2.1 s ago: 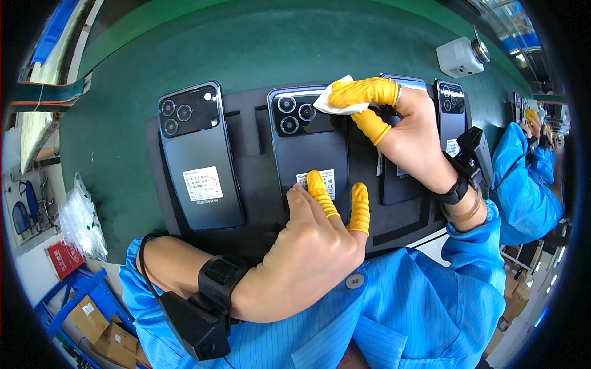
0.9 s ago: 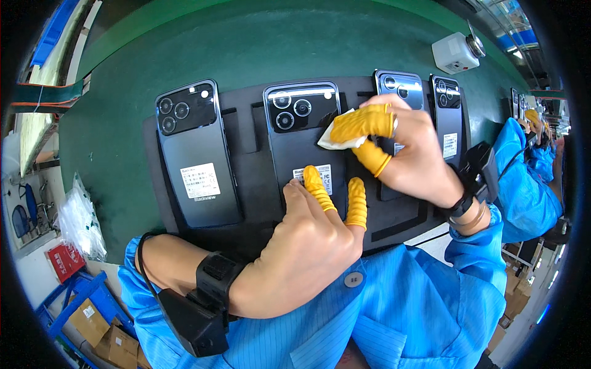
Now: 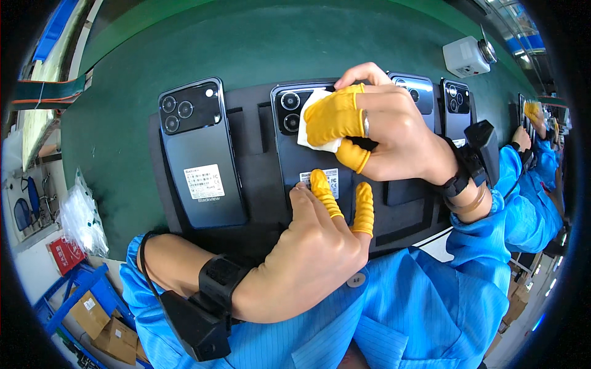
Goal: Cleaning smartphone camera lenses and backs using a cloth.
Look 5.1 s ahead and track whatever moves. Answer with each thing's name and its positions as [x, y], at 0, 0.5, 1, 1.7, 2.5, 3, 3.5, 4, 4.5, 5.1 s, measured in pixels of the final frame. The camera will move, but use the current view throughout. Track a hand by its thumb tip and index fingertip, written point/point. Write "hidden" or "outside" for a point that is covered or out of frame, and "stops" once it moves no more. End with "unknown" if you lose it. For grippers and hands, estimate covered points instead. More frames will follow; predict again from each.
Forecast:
white cleaning cloth: [316, 122] [306, 107] [335, 129] [342, 92] [302, 133] [332, 128] [338, 129] [342, 128] stops
right hand: [335, 134]/[330, 131] [320, 119]/[303, 111] [347, 140]/[338, 134] [357, 101]/[346, 91] [327, 142]/[309, 131] [351, 145]/[349, 140] [354, 142]/[347, 134] [359, 138]/[345, 137] [360, 138]/[346, 134] [361, 137]/[348, 133]

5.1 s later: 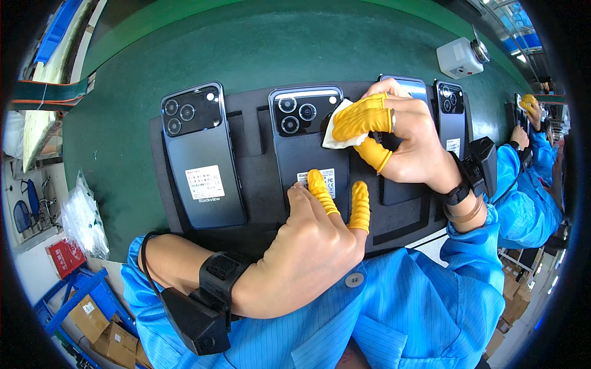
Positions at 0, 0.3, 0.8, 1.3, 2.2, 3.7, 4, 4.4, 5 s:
white cleaning cloth: [339, 130] [340, 130] [340, 130] [346, 129] [335, 96] [316, 122] [329, 123] [348, 129] [338, 129]
right hand: [356, 138]/[343, 135] [357, 138]/[343, 135] [356, 137]/[344, 134] [362, 133]/[352, 130] [348, 113]/[336, 94] [347, 137]/[333, 132] [350, 137]/[344, 131] [364, 134]/[354, 131] [354, 140]/[346, 137]

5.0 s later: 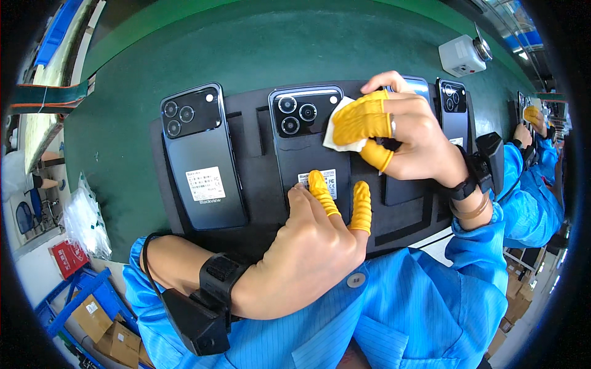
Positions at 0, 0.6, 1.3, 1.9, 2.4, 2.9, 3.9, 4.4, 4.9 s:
white cleaning cloth: [339, 129] [310, 95] [349, 127] [323, 93] [339, 117] [347, 140] [346, 137] [285, 99] [318, 129]
right hand: [356, 140]/[348, 137] [327, 106]/[313, 93] [363, 136]/[352, 122] [339, 99]/[323, 83] [354, 137]/[343, 121] [362, 143]/[348, 136] [361, 142]/[348, 137] [303, 116]/[288, 104] [340, 141]/[328, 138]

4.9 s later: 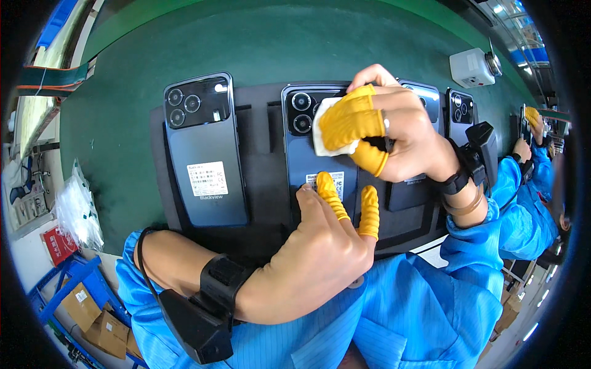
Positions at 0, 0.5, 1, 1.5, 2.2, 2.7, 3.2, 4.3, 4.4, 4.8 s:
white cleaning cloth: [328, 129] [296, 107] [312, 112] [324, 127] [338, 115] [319, 113] [353, 114] [325, 122] [335, 124] [317, 96]
left hand: [333, 242]/[361, 195] [334, 243]/[360, 195] [335, 241]/[358, 197] [335, 243]/[347, 204] [335, 242]/[361, 196] [333, 240]/[357, 194] [334, 243]/[359, 195] [331, 241]/[348, 198] [333, 240]/[352, 197] [333, 241]/[360, 193]
right hand: [349, 142]/[338, 139] [314, 122]/[299, 118] [328, 122]/[312, 113] [336, 132]/[325, 129] [352, 127]/[340, 122] [333, 120]/[322, 113] [361, 110]/[350, 102] [345, 147]/[353, 144] [352, 140]/[356, 138] [331, 104]/[316, 95]

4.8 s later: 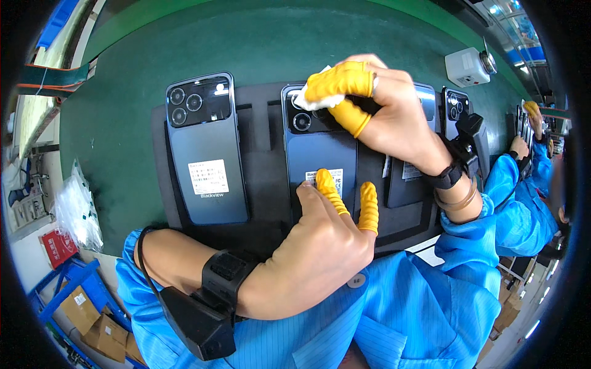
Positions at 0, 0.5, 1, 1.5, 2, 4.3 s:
white cleaning cloth: [316, 95] [364, 119] [342, 130] [317, 91] [351, 115] hidden
left hand: [333, 238]/[359, 190] [332, 238]/[359, 191] [334, 238]/[358, 191] [333, 238]/[358, 189] [331, 238]/[356, 192] [283, 234]/[275, 212]
right hand: [329, 102]/[315, 94] [375, 115]/[363, 106] [358, 141]/[347, 138] [332, 99]/[321, 87] [363, 130]/[352, 117] outside

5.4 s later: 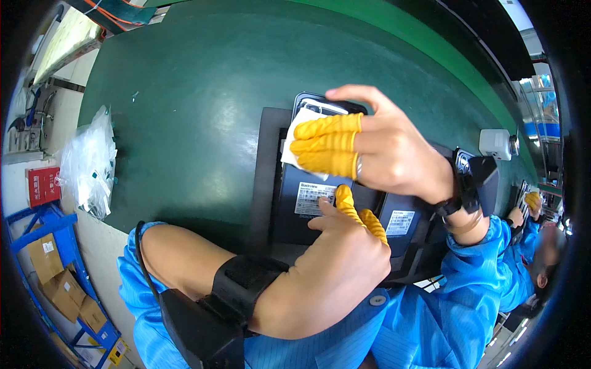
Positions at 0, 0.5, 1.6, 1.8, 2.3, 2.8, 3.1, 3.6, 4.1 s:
white cleaning cloth: [301, 142] [307, 102] [363, 119] [330, 110] [350, 122] [345, 143] [335, 110] [312, 151] [371, 101]
left hand: [339, 251]/[354, 219] [341, 250]/[357, 217] [340, 251]/[356, 214] [336, 251]/[355, 214] [339, 248]/[358, 209] [338, 247]/[349, 216] [339, 246]/[355, 211] [336, 243]/[348, 215] [338, 246]/[360, 209]
right hand: [340, 166]/[316, 154] [337, 115]/[317, 97] [379, 136]/[366, 116] [351, 130]/[335, 112] [368, 163]/[355, 134] [364, 182]/[349, 160] [351, 150]/[340, 124] [348, 189]/[340, 174] [382, 109]/[375, 92]

